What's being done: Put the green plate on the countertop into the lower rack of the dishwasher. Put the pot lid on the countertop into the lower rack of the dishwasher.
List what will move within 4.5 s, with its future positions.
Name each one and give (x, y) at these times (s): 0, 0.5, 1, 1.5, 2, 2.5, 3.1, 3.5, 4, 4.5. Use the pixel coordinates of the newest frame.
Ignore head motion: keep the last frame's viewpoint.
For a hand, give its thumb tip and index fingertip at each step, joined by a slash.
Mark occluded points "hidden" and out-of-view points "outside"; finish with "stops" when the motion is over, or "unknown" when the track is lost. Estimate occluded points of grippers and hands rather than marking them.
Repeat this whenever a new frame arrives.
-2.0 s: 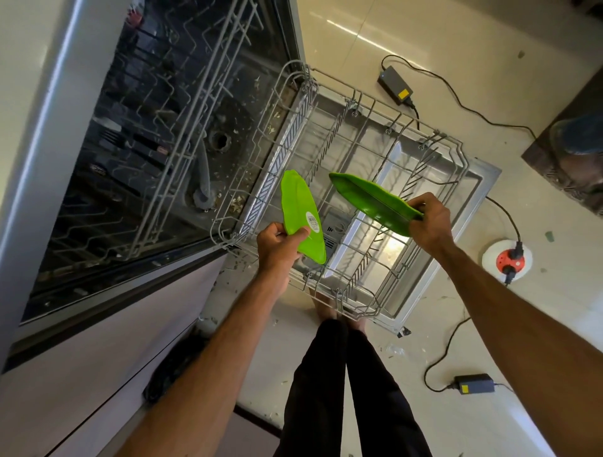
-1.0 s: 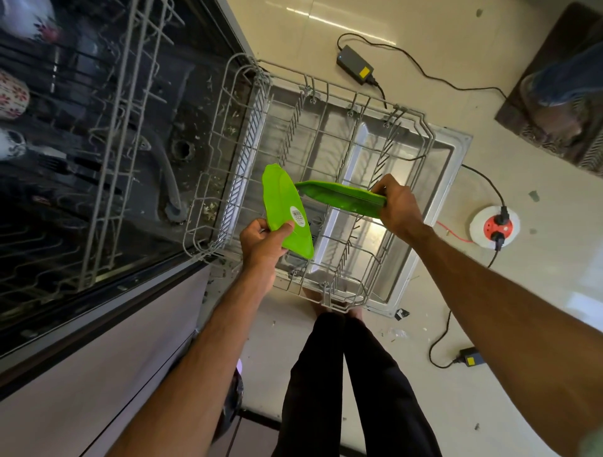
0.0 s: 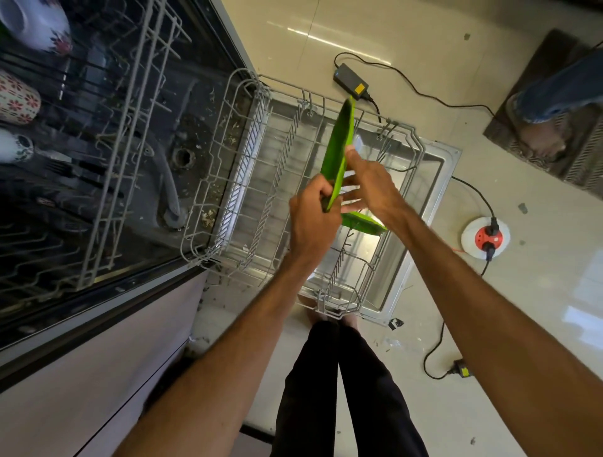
green leaf-shaped plate: (352, 221) (348, 217) (340, 216) (338, 216) (326, 210) (338, 217) (337, 225) (386, 408) hidden hidden
green leaf-shaped plate: (338, 153) (371, 132) (359, 169) (338, 188) (333, 201) (340, 202) (340, 209) (390, 379) hidden hidden
left hand: (338, 201)/(332, 202) (338, 221)/(348, 198) (338, 240)/(345, 212) (326, 250)/(339, 214) (323, 246)/(341, 211) (321, 245)/(332, 204) (319, 282)/(329, 248) outside/(141, 454) unknown
right hand: (345, 149)/(332, 177) (400, 168)/(396, 151) (400, 186)/(381, 166) (365, 193)/(356, 181) (366, 212)/(366, 205) (377, 214)/(376, 205) (385, 236)/(376, 233) (237, 374)/(193, 411) unknown

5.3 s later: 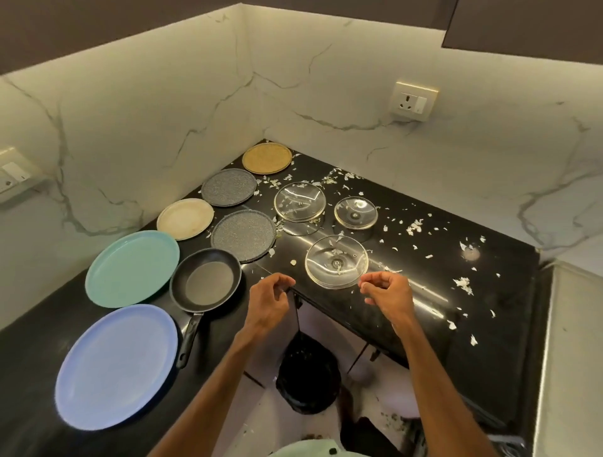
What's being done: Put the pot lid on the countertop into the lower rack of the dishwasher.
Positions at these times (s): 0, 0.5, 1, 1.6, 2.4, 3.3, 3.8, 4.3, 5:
large glass pot lid: (336, 261) (336, 261) (335, 261) (339, 212) (341, 198) (335, 196) (333, 203) (342, 205) (323, 205)
left hand: (279, 296)/(294, 285) (306, 263)/(313, 254) (301, 249)/(306, 246) (299, 237)/(302, 231) (318, 222)/(307, 217) (323, 220)/(321, 216) (336, 220)/(326, 216) (326, 213)/(322, 209) (304, 203)/(302, 199)
right hand: (364, 287)/(363, 281) (358, 258)/(365, 255) (354, 259)/(358, 258) (362, 214)/(360, 205) (361, 199)/(367, 196) (357, 191)/(360, 190) (352, 195)/(356, 193) (361, 201)/(367, 196) (359, 220)/(361, 231)

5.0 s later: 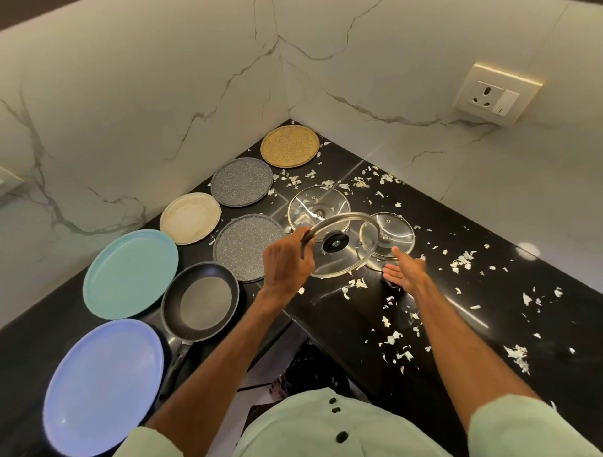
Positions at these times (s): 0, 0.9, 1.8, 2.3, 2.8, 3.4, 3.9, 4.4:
large glass pot lid: (338, 244) (355, 276) outside outside outside outside outside outside
small glass pot lid: (387, 236) (419, 280) outside outside outside outside outside outside
left hand: (314, 241)/(311, 234) (331, 269)/(335, 257) outside outside outside outside outside outside
right hand: (388, 250)/(389, 260) (420, 299)/(430, 292) outside outside outside outside outside outside

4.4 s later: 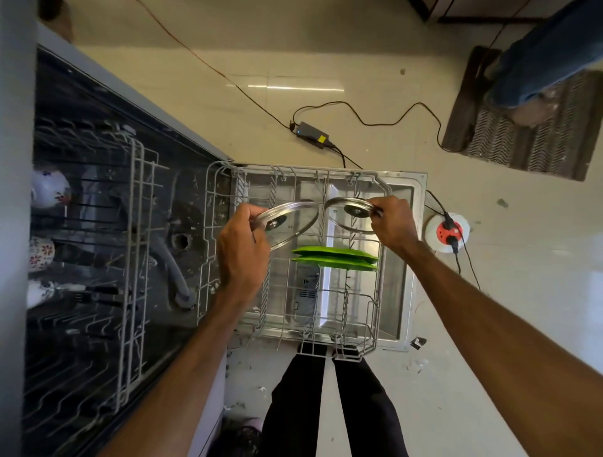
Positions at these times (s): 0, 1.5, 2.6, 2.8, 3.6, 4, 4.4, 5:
large glass pot lid: (285, 224) (258, 220) (275, 225) (290, 216) (340, 197) (330, 204) (328, 214) (335, 215)
small glass pot lid: (353, 214) (327, 225) (333, 231) (332, 230) (340, 230) (336, 231) stops
left hand: (260, 224)/(260, 212) (247, 225)/(249, 214) (262, 227)/(264, 216) (273, 215)/(278, 204) (319, 248)/(325, 225) (322, 253)/(328, 230) (320, 254)/(327, 230) (313, 252)/(320, 227)
right hand: (377, 214)/(366, 211) (346, 228)/(331, 211) (356, 239)/(341, 219) (325, 226)/(332, 187) (364, 192)/(355, 193) (351, 201)/(341, 199) (338, 219)/(337, 212) (371, 228)/(360, 206)

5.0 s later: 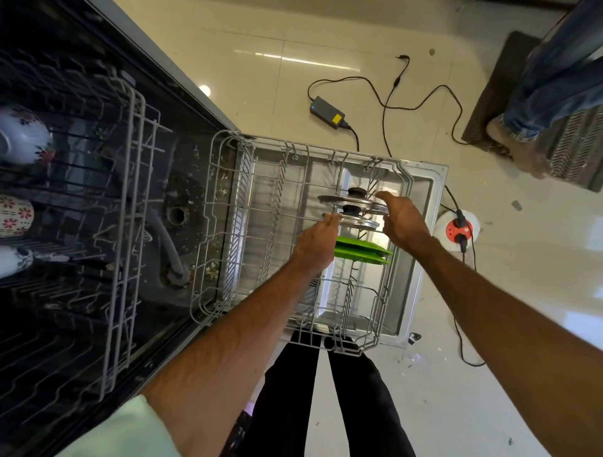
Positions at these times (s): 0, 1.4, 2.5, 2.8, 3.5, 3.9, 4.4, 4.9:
small glass pot lid: (352, 220) (348, 233) stops
left hand: (325, 241)/(335, 214) outside outside outside outside outside outside outside
right hand: (389, 220)/(379, 195) outside outside outside outside outside outside outside

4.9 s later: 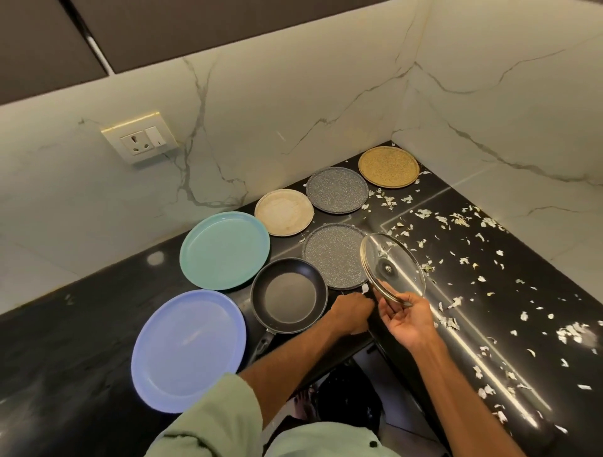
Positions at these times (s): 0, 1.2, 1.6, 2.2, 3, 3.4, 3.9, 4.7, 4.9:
large glass pot lid: (393, 269) (384, 286) (388, 282) (434, 291) (502, 412) (545, 426) outside outside outside
small cream plate: (284, 212) hidden (286, 209) (351, 202) (398, 303) (426, 310) (429, 311) (429, 311) hidden
right hand: (395, 298)/(381, 285) (382, 312)/(371, 301) (387, 307)/(376, 296) (429, 319)/(420, 309) outside/(492, 445) outside outside outside outside

